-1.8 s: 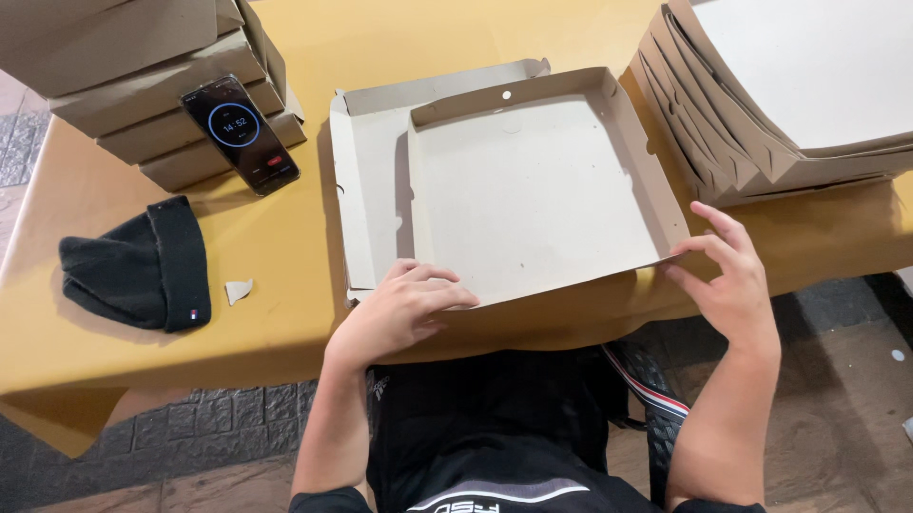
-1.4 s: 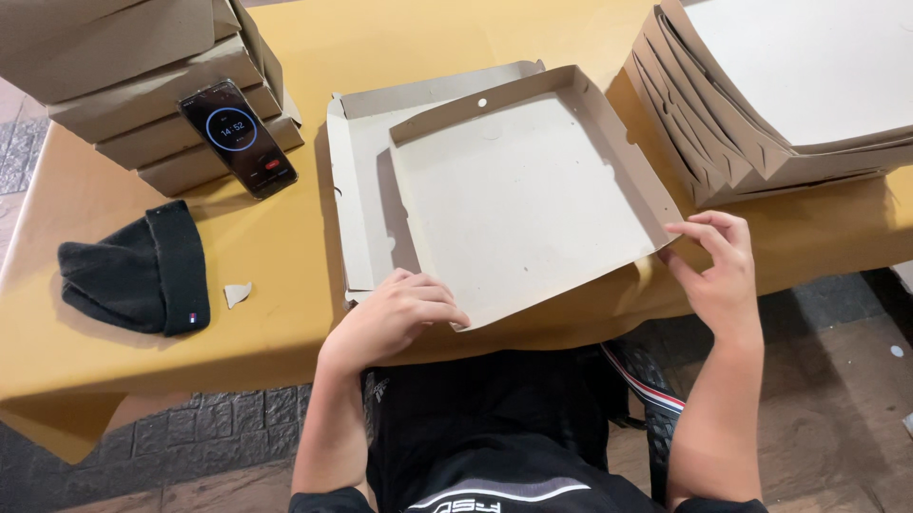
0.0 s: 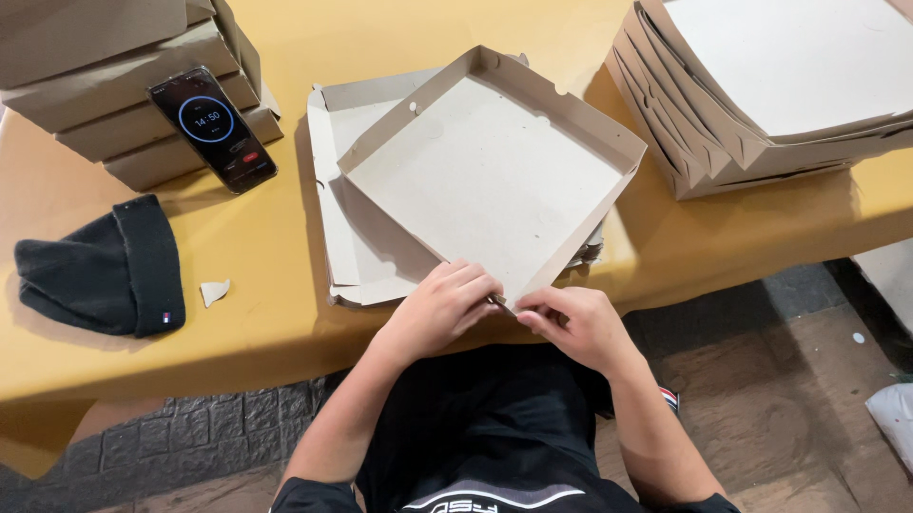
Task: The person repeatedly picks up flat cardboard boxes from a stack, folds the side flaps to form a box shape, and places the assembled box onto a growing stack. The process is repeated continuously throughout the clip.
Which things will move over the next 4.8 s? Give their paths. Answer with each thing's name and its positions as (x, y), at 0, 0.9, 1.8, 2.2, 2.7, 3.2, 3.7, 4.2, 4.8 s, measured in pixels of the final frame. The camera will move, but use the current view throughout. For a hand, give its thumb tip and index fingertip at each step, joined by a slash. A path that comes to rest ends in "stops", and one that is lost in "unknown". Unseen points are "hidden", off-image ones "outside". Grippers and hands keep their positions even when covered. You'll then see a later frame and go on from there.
cardboard pizza box tray: (489, 178) (495, 174) (486, 176) (469, 180) (447, 188) (488, 188) (490, 192) (486, 189) (500, 162)
left hand: (502, 308)/(493, 298) (497, 307)/(511, 296) (486, 289)/(496, 285) (507, 298)/(499, 298) (507, 304)/(498, 304) (431, 306)/(433, 301) (467, 329)/(466, 325) (511, 336)/(497, 320) (516, 296)/(510, 291)
right hand: (521, 312)/(519, 305) (513, 307)/(519, 301) (519, 305)/(523, 297) (517, 304)/(519, 288) (534, 306)/(531, 301) (627, 254)/(623, 255) (624, 239)/(633, 210) (588, 252)/(603, 216) (585, 251)/(602, 211)

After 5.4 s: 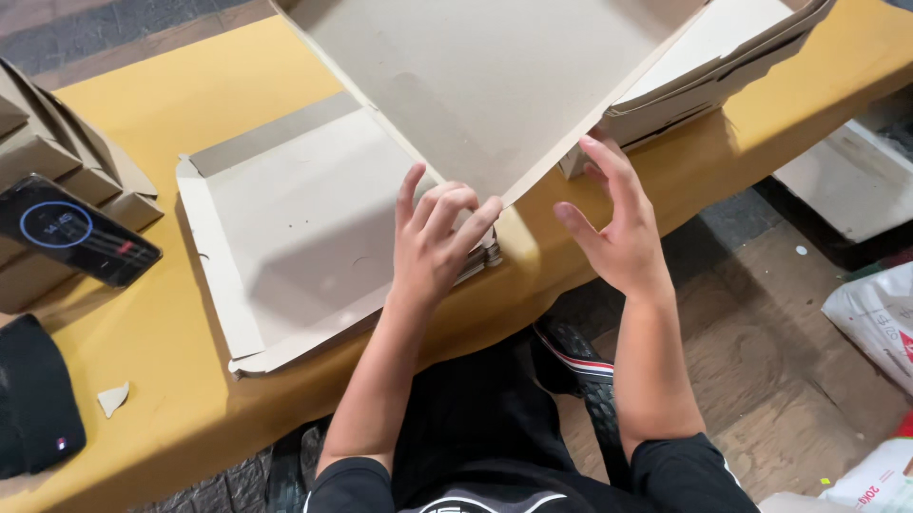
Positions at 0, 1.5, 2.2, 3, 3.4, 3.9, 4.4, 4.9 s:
cardboard pizza box tray: (478, 50) outside outside stops
cardboard pizza box tray: (321, 228) (321, 228) (321, 228) (321, 228) (309, 209) (294, 201) (299, 206) (306, 211)
left hand: (492, 204)/(493, 203) (628, 77)/(620, 83) (558, 141)/(559, 87) (356, 317)/(359, 303) (295, 332)/(316, 317) (248, 327)/(275, 300) (255, 338)/(289, 300) (283, 347)/(283, 335)
right hand: (558, 205)/(586, 141) (589, 161)/(605, 118) (540, 187)/(543, 177) (484, 242)/(478, 214) (506, 226)/(482, 217) (504, 211)/(481, 206) (453, 230)/(459, 219) (462, 225)/(461, 217)

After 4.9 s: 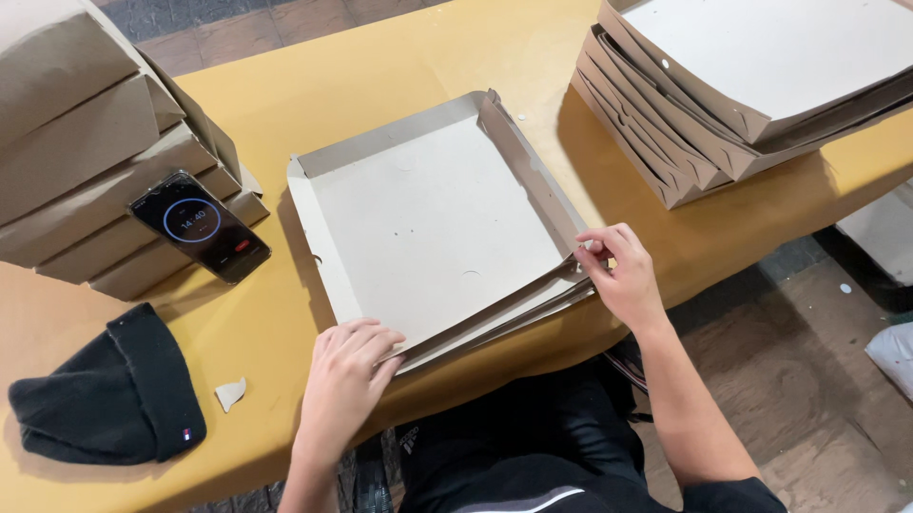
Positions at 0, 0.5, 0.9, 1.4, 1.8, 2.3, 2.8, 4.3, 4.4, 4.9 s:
cardboard pizza box tray: (435, 228) (433, 232) (448, 232) (462, 219) (471, 217) (502, 225) (528, 237) (490, 223) stops
left hand: (400, 359)/(400, 347) (403, 364)/(409, 359) (484, 377)/(481, 376) (552, 366)/(559, 348) (577, 372)/(588, 344) (350, 327)/(375, 302) (441, 378)/(442, 369) (525, 349)/(535, 336) (526, 352)/(537, 335) (542, 359)/(542, 339)
right hand: (579, 252)/(577, 243) (585, 250)/(581, 240) (586, 254)/(590, 230) (577, 294)/(578, 259) (587, 303)/(600, 253) (648, 283)/(639, 237) (705, 239)/(689, 228) (564, 319)/(585, 267) (556, 326)/(571, 277) (537, 349)/(552, 293)

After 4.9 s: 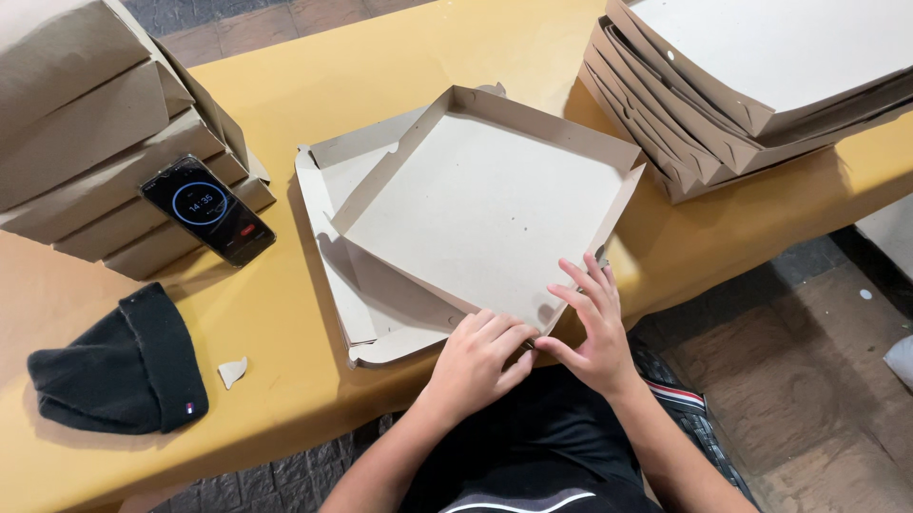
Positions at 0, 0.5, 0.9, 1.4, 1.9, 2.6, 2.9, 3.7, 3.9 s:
cardboard pizza box tray: (488, 214) (488, 215) (488, 214) (488, 211) (488, 210) (495, 216) (505, 215) (513, 228) (513, 221)
left hand: (535, 351)/(535, 332) (534, 352)/(533, 327) (523, 351)/(513, 319) (517, 337)/(515, 327) (516, 333)/(513, 327) (474, 321)/(466, 308) (419, 320)/(416, 314) (473, 367)/(489, 374) (454, 359)/(507, 349)
right hand: (530, 342)/(548, 287) (531, 351)/(532, 322) (525, 345)/(536, 326) (524, 337)/(524, 328) (531, 337)/(525, 324) (543, 334)/(550, 318) (594, 309)/(598, 305) (594, 300)/(600, 282) (547, 329)/(545, 317)

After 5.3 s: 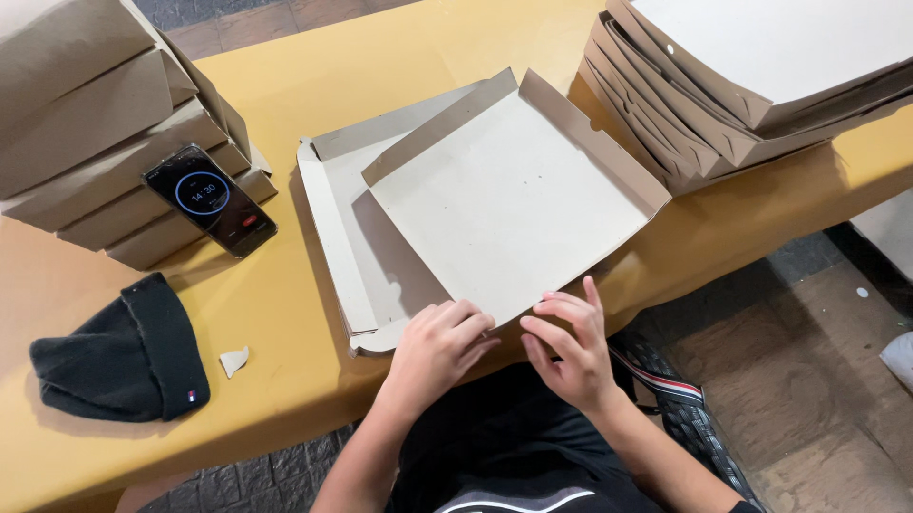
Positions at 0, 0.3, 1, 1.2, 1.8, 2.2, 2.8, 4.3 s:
cardboard pizza box tray: (514, 200) (507, 180) (628, 49) (695, 24) (810, 15) (801, 18) (798, 29) (798, 29)
left hand: (493, 341)/(489, 329) (479, 318)/(472, 315) (619, 204)/(606, 196) (680, 155)/(668, 144) (783, 96)/(769, 89) (800, 90)/(776, 86) (734, 161)/(742, 116) (449, 310)/(454, 305)
right hand: (523, 332)/(520, 319) (564, 311)/(567, 292) (623, 215)/(624, 201) (615, 215)/(618, 200) (612, 221)/(622, 228) (614, 225)/(619, 230) (608, 227)/(614, 223) (605, 234)/(601, 230)

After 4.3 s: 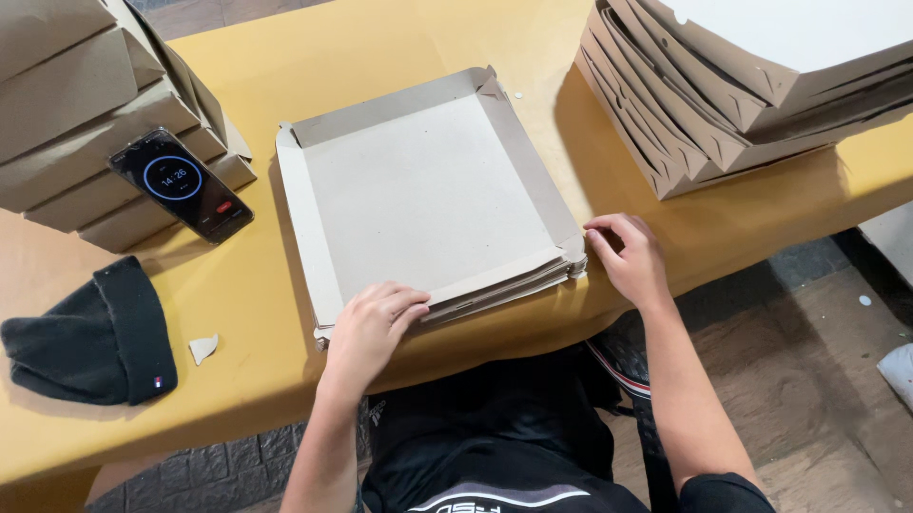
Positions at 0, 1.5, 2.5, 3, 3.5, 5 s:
cardboard pizza box tray: (417, 202) (420, 218) (414, 228) (414, 227) (417, 227) (433, 210)
left hand: (424, 306)/(430, 301) (434, 310)/(442, 308) (433, 319)/(442, 314) (438, 319)/(445, 316) (441, 321)/(449, 317) (436, 349)/(476, 345)
right hand: (591, 233)/(587, 229) (586, 228)/(593, 214) (565, 248)/(577, 227) (565, 249)/(571, 232) (573, 240)/(586, 219) (556, 262)/(553, 247)

